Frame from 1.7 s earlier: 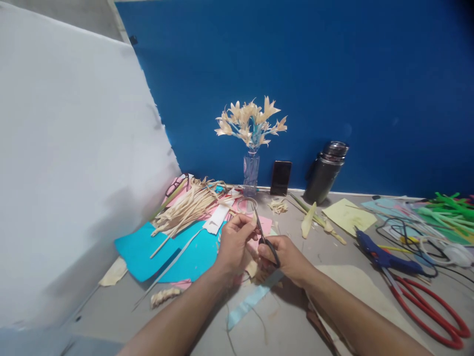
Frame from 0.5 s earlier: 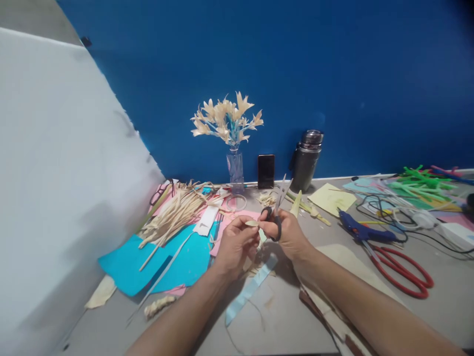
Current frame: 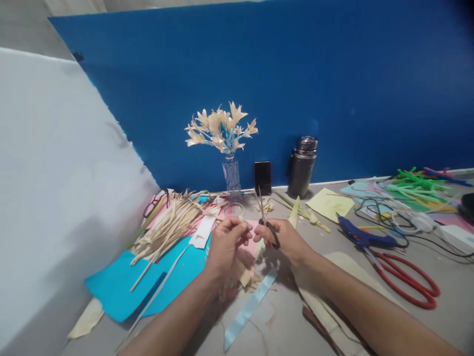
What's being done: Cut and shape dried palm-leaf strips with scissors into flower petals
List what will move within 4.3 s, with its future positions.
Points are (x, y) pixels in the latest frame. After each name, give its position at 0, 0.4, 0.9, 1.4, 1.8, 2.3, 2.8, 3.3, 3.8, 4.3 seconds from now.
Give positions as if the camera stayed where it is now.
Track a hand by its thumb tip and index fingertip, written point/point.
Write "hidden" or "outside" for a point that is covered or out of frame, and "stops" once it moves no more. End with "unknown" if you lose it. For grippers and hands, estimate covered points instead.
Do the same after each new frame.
black-handled scissors: (264, 221) (252, 238) (248, 242) (249, 243) (250, 243) (259, 228) (268, 226) (253, 249) stops
small palm-leaf petal piece: (250, 227) (238, 224) (237, 228) (238, 230) (238, 229) (241, 232) (253, 240) (237, 233) stops
left hand: (250, 224)/(245, 229) (237, 223)/(233, 227) (239, 226)/(234, 231) (240, 227)/(234, 232) (240, 226)/(234, 231) (242, 234)/(237, 234) (250, 237)/(245, 239) (235, 235)/(233, 234) stops
right hand: (254, 230)/(258, 238) (244, 250)/(252, 257) (241, 257)/(255, 265) (241, 258)/(255, 267) (242, 257)/(256, 267) (251, 240)/(255, 247) (252, 240)/(256, 233) (251, 267)/(258, 274) stops

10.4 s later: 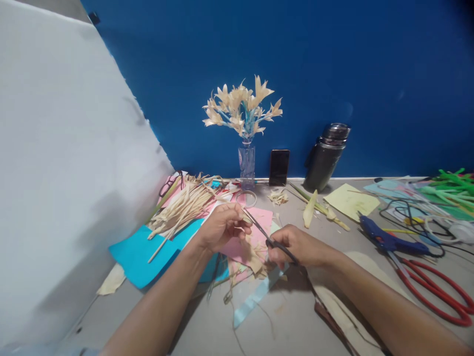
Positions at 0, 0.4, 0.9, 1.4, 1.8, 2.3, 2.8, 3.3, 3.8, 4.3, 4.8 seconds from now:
black-handled scissors: (269, 240) (268, 240) (268, 240) (269, 239) (274, 222) (298, 213) (300, 197) (296, 306) (291, 341) (289, 312) (286, 298)
small palm-leaf petal piece: (247, 219) (247, 217) (247, 218) (248, 218) (256, 220) (283, 232) (281, 215) (261, 242) (263, 259) (265, 252) (265, 243)
left hand: (243, 220)/(239, 220) (243, 220)/(241, 220) (244, 221)/(242, 219) (244, 220)/(241, 219) (255, 222)/(249, 222) (287, 227)/(276, 229) (279, 212)/(268, 220) (269, 247)/(252, 239) (272, 269)/(250, 253) (273, 255)/(253, 246) (275, 246)/(255, 239)
right hand: (266, 260)/(278, 266) (265, 259)/(276, 267) (264, 260)/(278, 265) (264, 256)/(282, 263) (265, 241)/(265, 237) (281, 225)/(284, 221) (281, 212)/(286, 210) outside/(279, 345) outside (271, 350)/outside (267, 329)/outside

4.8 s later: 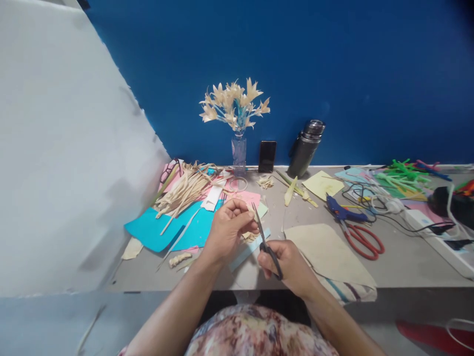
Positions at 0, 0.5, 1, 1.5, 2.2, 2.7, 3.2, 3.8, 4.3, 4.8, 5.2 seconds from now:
black-handled scissors: (264, 244) (265, 237) (283, 210) (283, 212) (281, 214) (282, 205) (279, 195) (258, 208) stops
small palm-leaf petal piece: (253, 213) (253, 207) (260, 217) (263, 221) (262, 227) (264, 219) (261, 209) (247, 195) stops
left hand: (258, 214)/(246, 211) (260, 209)/(249, 206) (256, 210)/(249, 213) (264, 221)/(257, 225) (260, 229)/(257, 232) (264, 223)/(260, 227) (263, 211)/(257, 215) (248, 194)/(244, 195) stops
right hand: (253, 258)/(268, 273) (255, 249)/(268, 264) (265, 218)/(268, 214) (265, 220)/(270, 216) (268, 225)/(268, 223) (264, 217)/(266, 214) (262, 203)/(263, 202) (254, 215)/(252, 226) (253, 217)/(254, 229) stops

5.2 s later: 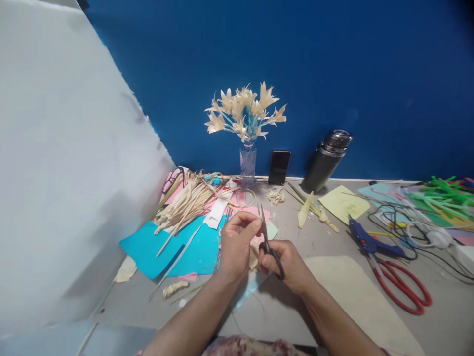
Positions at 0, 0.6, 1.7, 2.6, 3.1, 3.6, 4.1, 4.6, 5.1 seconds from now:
black-handled scissors: (267, 244) (267, 245) (265, 248) (266, 248) (270, 243) (292, 234) (293, 235) (295, 237) (290, 238)
small palm-leaf petal piece: (260, 221) (260, 221) (256, 224) (258, 226) (259, 228) (269, 238) (270, 243) (275, 250) (275, 254)
left hand: (261, 220)/(255, 224) (262, 221)/(254, 224) (259, 225)/(253, 226) (261, 227)/(255, 227) (262, 227)/(255, 228) (270, 241)/(262, 235) (270, 245)/(262, 240) (278, 253)/(271, 257) (278, 254)/(272, 256)
right hand: (260, 258)/(267, 271) (257, 259)/(267, 271) (258, 261)/(268, 275) (258, 262)/(267, 277) (259, 257)/(267, 265) (272, 239)/(276, 236) (273, 243)/(277, 237) (278, 244)/(280, 239) (274, 251)/(275, 242)

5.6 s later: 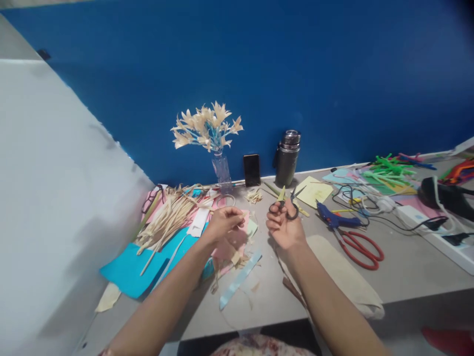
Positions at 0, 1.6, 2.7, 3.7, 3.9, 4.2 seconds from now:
black-handled scissors: (286, 202) (250, 198) (248, 200) (248, 199) (243, 205) (243, 220)
wide dried palm-leaf strip: (237, 257) (237, 257) (236, 257) (236, 216) (229, 211) (224, 206)
right hand: (285, 197)/(280, 206) (244, 200)/(245, 206) (245, 209)/(248, 210) (238, 209)/(242, 206) (238, 215)/(242, 212) (241, 231)/(247, 229)

